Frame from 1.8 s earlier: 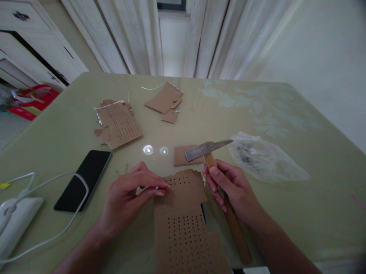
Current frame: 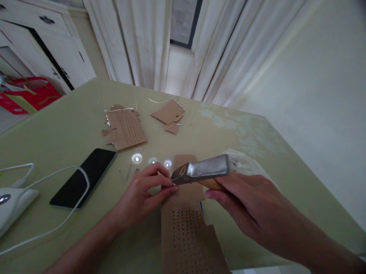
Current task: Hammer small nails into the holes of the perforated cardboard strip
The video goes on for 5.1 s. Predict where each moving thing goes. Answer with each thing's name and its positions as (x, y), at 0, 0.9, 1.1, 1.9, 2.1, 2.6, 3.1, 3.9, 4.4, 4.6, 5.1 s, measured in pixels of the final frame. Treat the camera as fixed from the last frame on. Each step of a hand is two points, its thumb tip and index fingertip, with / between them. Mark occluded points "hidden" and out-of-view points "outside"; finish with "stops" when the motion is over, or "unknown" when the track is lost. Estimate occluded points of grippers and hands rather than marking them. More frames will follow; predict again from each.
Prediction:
hammer with wooden handle: (220, 186) (208, 184) (203, 189) (221, 186) (219, 187) (218, 188) (217, 189) (216, 190) (222, 180) (218, 183) (213, 187)
small steel nail: (129, 172) (129, 172) (129, 172) (127, 169) (133, 171) (158, 178) (173, 181) (174, 181) (175, 182) (175, 183) hidden
left hand: (174, 186)/(176, 190) (178, 197)/(177, 181) (178, 198)/(179, 180) (129, 167)/(123, 173) (132, 166)/(127, 173) (163, 178)/(166, 178) (176, 182)/(178, 184) (176, 182)/(179, 184) (175, 183)/(178, 186) stops
right hand: (206, 191)/(209, 196) (198, 189)/(199, 193) (195, 190)/(197, 195) (214, 172)/(208, 179) (213, 173)/(208, 181) (211, 176)/(205, 184) (210, 176)/(203, 185) (208, 178)/(202, 187) (209, 184)/(213, 193) (209, 188)/(208, 192) (206, 193)/(207, 195)

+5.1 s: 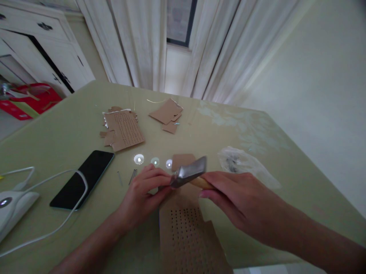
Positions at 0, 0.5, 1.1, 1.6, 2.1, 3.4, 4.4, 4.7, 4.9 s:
hammer with wooden handle: (208, 186) (202, 188) (216, 183) (214, 184) (213, 186) (214, 190) (212, 191) (223, 184) (222, 178)
small steel nail: (120, 178) (120, 178) (120, 178) (126, 167) (132, 157) (173, 180) (175, 181) stops
left hand: (172, 184)/(177, 187) (176, 196)/(177, 181) (167, 182)/(167, 170) (125, 171)/(126, 174) (133, 161)/(131, 162) (170, 182)/(177, 181) (173, 182)/(177, 183) stops
right hand: (200, 192)/(203, 194) (197, 191)/(200, 194) (203, 176)/(204, 186) (208, 170)/(202, 177) (206, 173)/(199, 181) (205, 175)/(199, 183) (204, 175)/(199, 185) (212, 187)/(218, 196) (212, 182)/(215, 189)

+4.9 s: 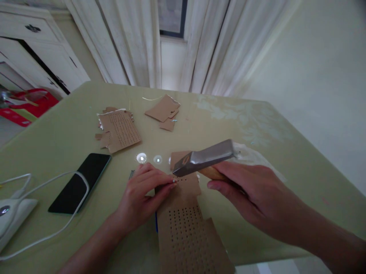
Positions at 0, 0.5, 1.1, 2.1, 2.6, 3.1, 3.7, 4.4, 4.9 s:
hammer with wooden handle: (220, 177) (210, 182) (229, 183) (219, 182) (217, 180) (214, 183) (217, 188) stops
small steel nail: hidden hidden hidden hidden (127, 176) (127, 166) (173, 171) (175, 180) (177, 179)
left hand: (171, 182)/(175, 184) (174, 183)/(176, 185) (175, 187)/(179, 179) (137, 163)/(135, 164) (124, 178)/(122, 182) (122, 169)/(121, 175) (174, 176)/(179, 177) (175, 181)/(180, 181) (176, 182)/(183, 182)
right hand: (209, 181)/(213, 188) (204, 188)/(206, 191) (216, 187)/(218, 190) (210, 167)/(205, 174) (213, 168)/(207, 176) (207, 171)/(202, 180) (210, 173)/(204, 180) stops

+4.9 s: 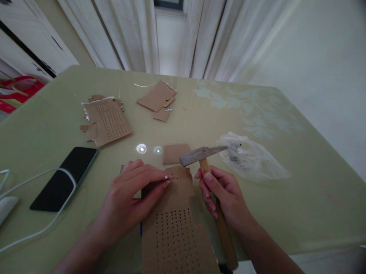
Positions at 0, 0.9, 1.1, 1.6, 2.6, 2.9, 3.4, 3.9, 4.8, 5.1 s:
hammer with wooden handle: (212, 187) (227, 185) (222, 183) (220, 187) (200, 190) (201, 188) (216, 181) (215, 182) (217, 187) (216, 188)
small steel nail: (166, 177) (172, 179) (174, 179) (175, 179) hidden hidden (172, 184) (172, 184) hidden hidden
small steel nail: (119, 173) (119, 173) (119, 173) (119, 173) (119, 173) (119, 173) (119, 173) (137, 162) (171, 177) (171, 178)
left hand: (164, 180)/(172, 181) (166, 181)/(172, 182) (167, 181)/(172, 183) (169, 181)/(175, 183) (173, 187)/(176, 173) (173, 188)/(177, 174) (122, 168)/(114, 176) (134, 165)/(133, 168) (172, 180)/(176, 180) (172, 179)/(175, 180)
right hand: (203, 171)/(197, 179) (212, 190)/(216, 197) (209, 191)/(210, 193) (206, 195)/(206, 194) (194, 198)/(197, 193) (197, 194)/(198, 192) (210, 165)/(203, 170) (210, 169)/(201, 175) (208, 171)/(199, 177) (208, 170)/(199, 177)

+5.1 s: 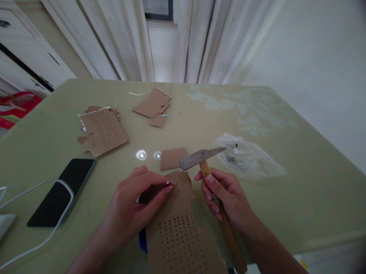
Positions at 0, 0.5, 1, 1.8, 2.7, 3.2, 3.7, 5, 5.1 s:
hammer with wooden handle: (213, 190) (213, 191) (213, 192) (212, 192) (214, 190) (242, 194) (215, 194) (211, 187) (210, 189)
small steel nail: (168, 183) (168, 185) (169, 186) (172, 187) (168, 190) stops
small steel nail: (119, 182) (119, 182) (119, 182) (119, 182) (119, 182) (119, 182) (119, 182) (135, 171) (134, 162)
left hand: (169, 184)/(172, 185) (168, 186)/(172, 188) (169, 187)/(174, 189) (170, 189)/(176, 190) (173, 188)/(177, 191) (176, 193)/(178, 177) (176, 195)/(177, 177) (129, 170)/(129, 177) (130, 164)/(131, 167)
right hand: (204, 173)/(196, 181) (203, 175)/(195, 181) (202, 175)/(196, 183) (201, 178)/(194, 185) (208, 195)/(210, 198) (222, 198)/(224, 198) (203, 201)/(200, 193) (201, 174)/(197, 183) (200, 175)/(196, 185)

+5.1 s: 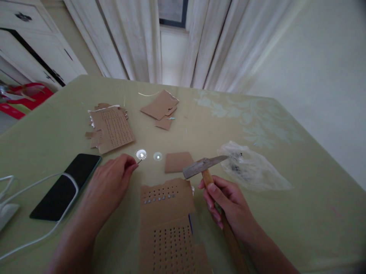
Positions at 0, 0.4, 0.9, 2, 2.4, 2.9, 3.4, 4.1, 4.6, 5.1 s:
hammer with wooden handle: (215, 196) (211, 199) (212, 200) (227, 205) (230, 201) (216, 204) (213, 196) (213, 167) (195, 171) (202, 179)
perforated cardboard strip: (168, 230) (168, 230) (168, 230) (168, 230) (168, 230) (168, 230) (168, 230) (172, 253) (174, 217) (174, 218)
small steel nail: (139, 162) (171, 193) (175, 191) (180, 196) (182, 196) hidden hidden hidden hidden hidden
left hand: (135, 164)/(135, 166) (174, 193)/(179, 194) (175, 191)/(180, 194) (177, 192)/(182, 196) (179, 192)/(183, 194) (183, 203)/(185, 184) (184, 202)/(184, 184) (163, 202)/(166, 183) (144, 198)/(156, 181) (148, 213)/(157, 189)
right hand: (206, 182)/(200, 191) (202, 185)/(194, 193) (203, 185)/(196, 193) (217, 215)/(219, 218) (216, 211)/(220, 212) (206, 215)/(206, 212) (203, 204)/(208, 210) (209, 171)/(207, 173) (183, 168)/(187, 160) (189, 177)/(193, 169)

